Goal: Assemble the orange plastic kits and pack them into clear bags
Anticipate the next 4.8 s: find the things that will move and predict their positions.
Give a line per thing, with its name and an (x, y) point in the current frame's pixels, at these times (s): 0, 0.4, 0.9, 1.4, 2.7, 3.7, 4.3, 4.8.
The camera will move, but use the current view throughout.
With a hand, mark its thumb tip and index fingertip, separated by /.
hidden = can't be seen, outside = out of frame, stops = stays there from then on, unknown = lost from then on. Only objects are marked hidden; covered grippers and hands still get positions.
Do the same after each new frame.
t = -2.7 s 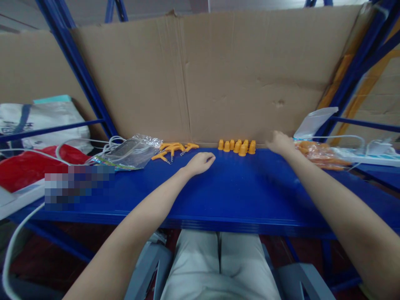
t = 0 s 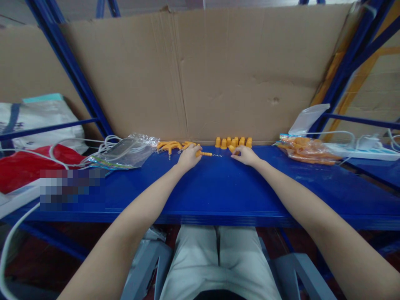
orange plastic cone cap: (233, 150) (230, 154) (225, 154) (223, 154) (221, 155) stops
left hand: (200, 154)/(202, 150) (198, 155)/(201, 149) (199, 155)/(201, 150) (207, 158)/(207, 152) stops
right hand: (231, 154)/(232, 155) (233, 157)/(232, 156) (228, 157)/(227, 157) (226, 157)/(223, 154) (223, 153)/(222, 150) (222, 147)/(225, 159) (224, 144)/(224, 157) (223, 152)/(223, 154)

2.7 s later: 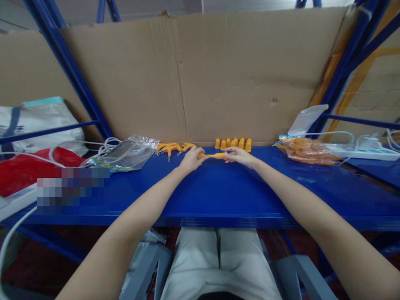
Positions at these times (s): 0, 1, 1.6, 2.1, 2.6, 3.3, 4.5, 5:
left hand: (206, 157)/(204, 154) (207, 156)/(203, 154) (206, 157)/(205, 153) (205, 157)/(204, 154) (205, 156)/(204, 152) (215, 161)/(211, 155) (213, 160)/(211, 155) (210, 160)/(211, 155)
right hand: (222, 155)/(222, 152) (221, 148)/(225, 161) (224, 145)/(223, 158) (222, 153)/(223, 155) (222, 148)/(226, 158) (227, 146)/(230, 152) (225, 145)/(226, 155) (222, 148)/(224, 160)

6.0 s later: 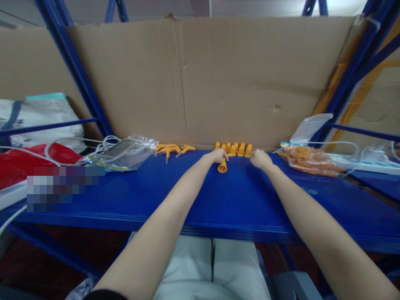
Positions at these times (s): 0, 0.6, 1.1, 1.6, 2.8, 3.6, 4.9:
orange plastic cone cap: (248, 152) (248, 152) (248, 152) (248, 152) hidden (250, 151) (230, 157)
left hand: (219, 160)/(228, 161) (185, 150)/(191, 147) (181, 156)/(183, 155) (198, 155)/(204, 154) (199, 163)/(199, 159) (201, 163)/(202, 156) (202, 163)/(201, 156)

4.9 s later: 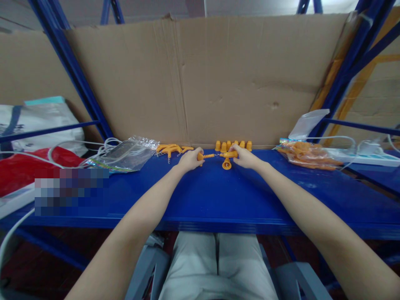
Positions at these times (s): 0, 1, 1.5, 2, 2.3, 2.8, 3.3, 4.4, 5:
orange plastic cone cap: (231, 154) (227, 154) (227, 154) (227, 154) (227, 154) (224, 153) stops
left hand: (203, 161)/(202, 155) (208, 163)/(207, 155) (209, 161)/(208, 155) (210, 158)/(208, 155) (210, 157)/(208, 155) (211, 155)/(207, 154) (212, 155)/(205, 154) (214, 153)/(207, 152) (211, 155)/(206, 151)
right hand: (235, 158)/(229, 152) (227, 157)/(220, 150) (227, 158)/(221, 148) (226, 158)/(222, 149) (227, 159)/(225, 149) (225, 153)/(229, 151) (223, 155)/(227, 153) (225, 146)/(227, 152) (223, 150)/(229, 159)

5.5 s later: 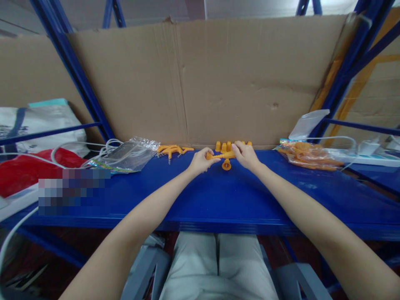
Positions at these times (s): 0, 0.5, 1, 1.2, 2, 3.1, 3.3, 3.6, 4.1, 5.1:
orange T-handle corkscrew: (211, 156) (212, 156) (212, 153) (212, 154) (194, 152) (216, 157) stops
orange T-handle corkscrew: (187, 149) (187, 149) (187, 149) (187, 149) (187, 149) (187, 149) (187, 149) (187, 149) (187, 149) (196, 162)
orange plastic cone cap: (229, 155) (229, 154) (228, 151) (227, 154) (200, 164) (218, 166) stops
left hand: (221, 159)/(213, 155) (220, 157)/(213, 155) (220, 155)/(213, 152) (220, 157)/(213, 153) (191, 154)/(195, 152) (213, 158)/(215, 153) (199, 154)/(200, 150) (177, 156)/(182, 154) (188, 154)/(185, 151) (194, 164)/(203, 157)
right hand: (230, 144)/(233, 152) (232, 143)/(231, 152) (230, 139)/(234, 151) (232, 145)/(230, 155) (232, 154)/(231, 158) (226, 158)/(223, 156) (227, 159)/(224, 156) (229, 162)/(222, 156) stops

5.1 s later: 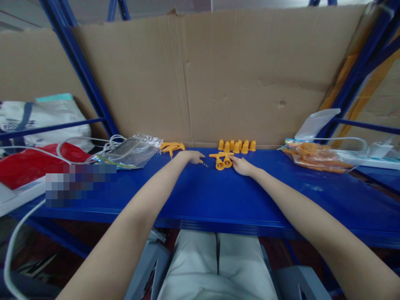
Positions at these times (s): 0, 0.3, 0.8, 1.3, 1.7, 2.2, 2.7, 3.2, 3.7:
orange plastic cone cap: (252, 146) (252, 146) (253, 145) (253, 145) (252, 146) (251, 147) (259, 154) (259, 156) (258, 153)
left hand: (196, 162)/(205, 156) (195, 163)/(203, 157) (193, 161)/(202, 158) (194, 162)/(202, 158) (194, 162)/(202, 158) (194, 163)/(202, 158) (195, 162)/(204, 160) (193, 163)/(200, 162) (193, 161)/(199, 159)
right hand: (231, 161)/(225, 156) (232, 161)/(225, 156) (245, 144)/(241, 140) (248, 152)/(247, 150) (252, 150)/(251, 142) (250, 146)/(253, 141) (257, 152)/(261, 146) (257, 157)/(258, 158) (253, 157)/(257, 157)

